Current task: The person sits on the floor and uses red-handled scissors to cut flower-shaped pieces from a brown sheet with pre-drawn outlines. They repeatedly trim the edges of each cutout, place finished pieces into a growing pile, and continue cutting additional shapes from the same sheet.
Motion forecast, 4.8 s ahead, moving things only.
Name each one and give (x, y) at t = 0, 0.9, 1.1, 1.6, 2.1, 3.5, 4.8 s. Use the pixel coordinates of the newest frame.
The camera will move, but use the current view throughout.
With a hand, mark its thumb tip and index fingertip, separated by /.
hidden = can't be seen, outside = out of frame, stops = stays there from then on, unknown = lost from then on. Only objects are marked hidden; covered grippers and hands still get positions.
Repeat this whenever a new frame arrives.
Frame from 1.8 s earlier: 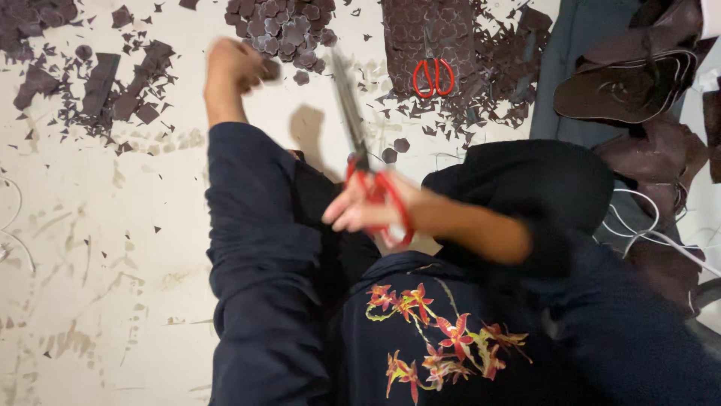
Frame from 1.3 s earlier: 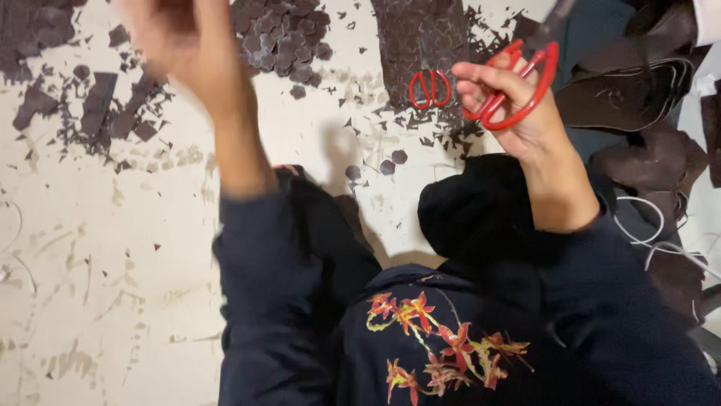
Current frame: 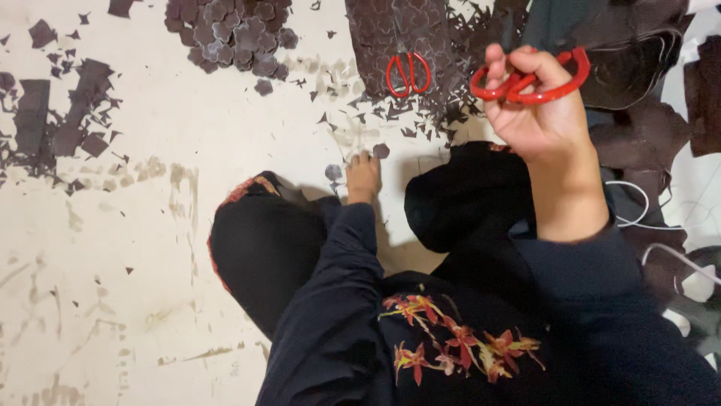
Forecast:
large red-handled scissors: (527, 70) (518, 56) (517, 54) (514, 67) (516, 71) (499, 74) (455, 93)
small brown flower cutouts: (379, 151) (382, 149) (380, 148) hidden hidden (427, 97) (400, 113)
left hand: (377, 163)/(376, 155) (379, 157)/(387, 139) (384, 153)/(385, 149) (389, 162)/(399, 152) (392, 164)/(390, 164) (406, 99)/(412, 74) (389, 132)/(382, 47)
right hand: (520, 55)/(525, 58) (505, 55)/(504, 50) (503, 54)/(503, 53) (502, 64)/(498, 65) (503, 66)/(501, 67) (445, 105)/(447, 93) (418, 121)/(421, 105)

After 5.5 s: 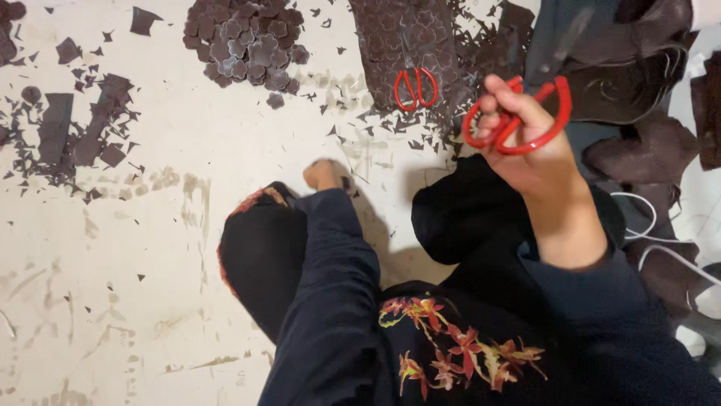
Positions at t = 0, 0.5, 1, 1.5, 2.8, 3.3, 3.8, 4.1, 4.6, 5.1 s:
large red-handled scissors: (532, 90) (538, 94) (547, 93) (546, 94) (534, 82) (567, 75) (607, 43) (647, 44) (661, 64) (641, 48)
brown sheet with flower outlines: (406, 47) (406, 47) (398, 12) (404, 5) (445, 49) (442, 122) (399, 79) (432, 69) (432, 84) (405, 81)
left hand: (326, 151)/(324, 151) (297, 47)/(290, 46) (397, 88)/(378, 83) (399, 65)/(395, 59) (409, 76)/(397, 30) (340, 140)/(358, 78) (271, 101)/(256, 60) (289, 95)/(281, 64) (342, 117)/(341, 87) (291, 89)/(303, 73)
right hand: (506, 94)/(493, 85) (519, 101)/(506, 91) (531, 103)/(513, 103) (527, 109)/(513, 103) (514, 76)/(488, 87) (491, 109)/(499, 73) (538, 64)/(576, 34) (586, 42)/(628, 22) (610, 46)/(647, 29) (577, 48)/(611, 27)

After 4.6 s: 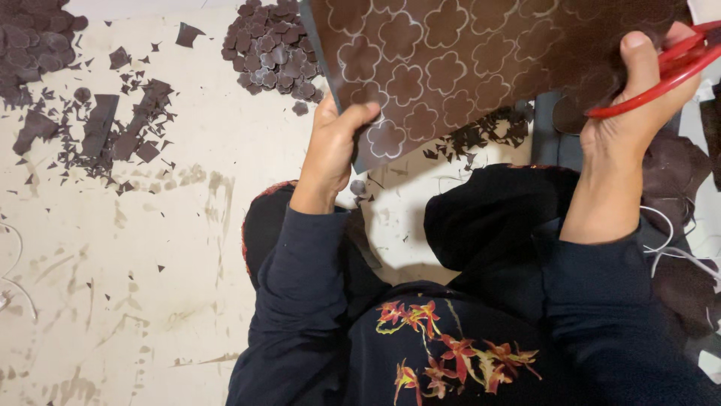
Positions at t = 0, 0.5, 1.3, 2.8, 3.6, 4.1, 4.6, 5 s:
large red-handled scissors: (683, 61) (663, 47) (573, 67) (432, 151) stops
brown sheet with flower outlines: (467, 62) (443, 58) (339, 63) (325, 69) (331, 71) (339, 72) stops
left hand: (374, 105)/(374, 78) (328, 77)/(339, 65) (325, 74)/(339, 63) (358, 91)/(330, 64) (367, 99)/(341, 67) (376, 102)/(350, 71) stops
right hand: (632, 45)/(667, 29) (600, 47)/(633, 29) (550, 70)/(526, 72) (443, 184)/(432, 186) (460, 177)/(455, 195) (438, 183)/(443, 189) (461, 174)/(455, 192) (465, 176)/(457, 193)

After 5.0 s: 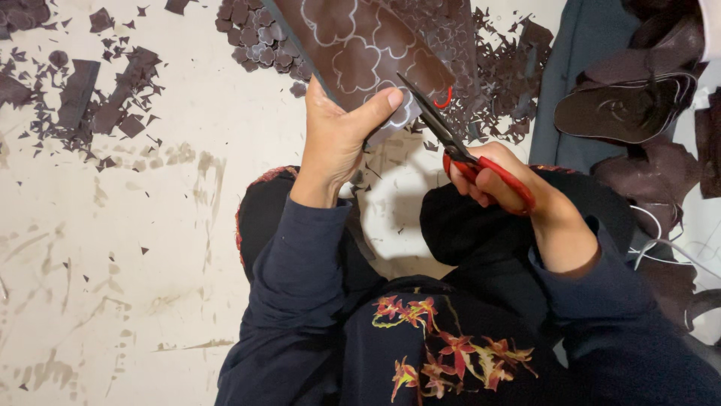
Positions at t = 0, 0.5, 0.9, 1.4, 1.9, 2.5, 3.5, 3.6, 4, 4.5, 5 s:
brown sheet with flower outlines: (363, 54) (365, 55) (375, 53) (391, 61) (371, 68) (372, 70) (380, 70) (379, 70) (386, 72) (388, 72) (401, 73)
left hand: (395, 95)/(372, 54) (398, 97)/(378, 58) (406, 98)/(385, 59) (416, 109)/(395, 59) (379, 83)/(366, 52) (386, 101)/(374, 63) (402, 99)/(387, 60) (402, 100)/(389, 61) (407, 105)/(392, 62) (411, 106)/(397, 63) (421, 107)/(411, 70)
right hand: (490, 178)/(472, 194) (486, 180)/(461, 191) (483, 174)/(470, 196) (483, 173)/(464, 195) (462, 180)/(461, 195) (503, 173)/(473, 205) (477, 170)/(465, 201) (474, 171)/(468, 203) (484, 175)/(466, 203) (477, 173)/(460, 201) (465, 166)/(461, 203)

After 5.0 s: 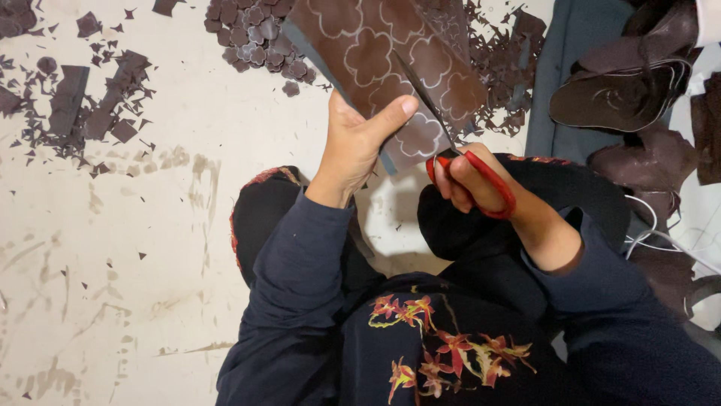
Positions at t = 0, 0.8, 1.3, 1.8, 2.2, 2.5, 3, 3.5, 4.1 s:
large red-handled scissors: (451, 144) (456, 157) (461, 163) (463, 156) (462, 156) (465, 159) (454, 147) (453, 145) (450, 152)
brown sheet with flower outlines: (389, 70) (382, 83) (383, 87) (396, 91) (397, 87) (401, 95) stops
left hand: (410, 104)/(399, 66) (385, 91)/(371, 57) (389, 97)/(373, 56) (399, 103)/(385, 61) (398, 101)/(383, 55) (402, 107)/(388, 62) (404, 112)/(386, 58) (389, 106)/(385, 54) (389, 106)/(381, 56)
right hand: (457, 161)/(456, 198) (444, 170)/(448, 192) (453, 176)/(444, 190) (476, 173)/(462, 195) (462, 172)/(447, 186) (468, 176)/(443, 178) (474, 171)/(441, 170) (453, 169)/(460, 178) (479, 178)/(460, 190)

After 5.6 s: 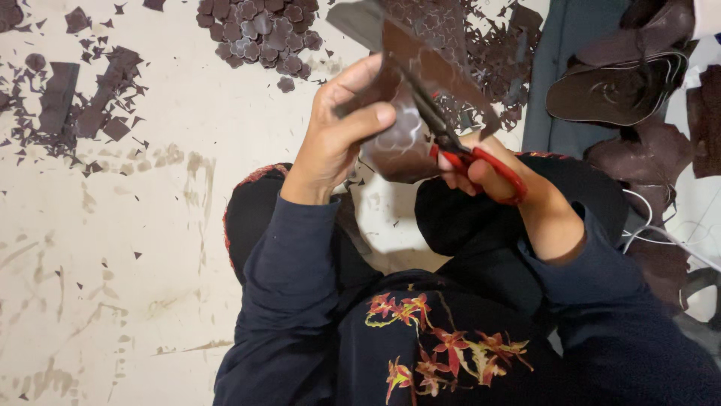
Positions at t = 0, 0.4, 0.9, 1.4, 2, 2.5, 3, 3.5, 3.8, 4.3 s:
large red-handled scissors: (448, 140) (441, 140) (444, 148) (443, 153) (443, 156) (440, 150) (435, 143) (433, 135) (451, 152) (472, 77)
brown sheet with flower outlines: (410, 90) (393, 89) (406, 98) (405, 99) (415, 104) (417, 100) (412, 99) (418, 103) (414, 128) (409, 165)
narrow brown strip with flower outlines: hidden hidden hidden hidden hidden hidden hidden hidden (413, 145) (392, 85)
left hand: (390, 110)/(391, 52) (391, 88)/(385, 38) (393, 101)/(392, 50) (393, 107)/(394, 62) (403, 119)/(413, 81) (397, 120)/(399, 82) (396, 111)/(401, 78) (402, 105)/(406, 76) (415, 105)/(424, 71) (333, 41)/(360, 13)
right hand: (483, 171)/(448, 168) (463, 168)/(436, 174) (483, 180)/(444, 193) (474, 185)/(433, 177) (478, 186)/(431, 164) (473, 180)/(436, 187) (464, 160)/(431, 167) (475, 141)/(444, 193) (446, 129)/(430, 160) (447, 109)/(455, 110)

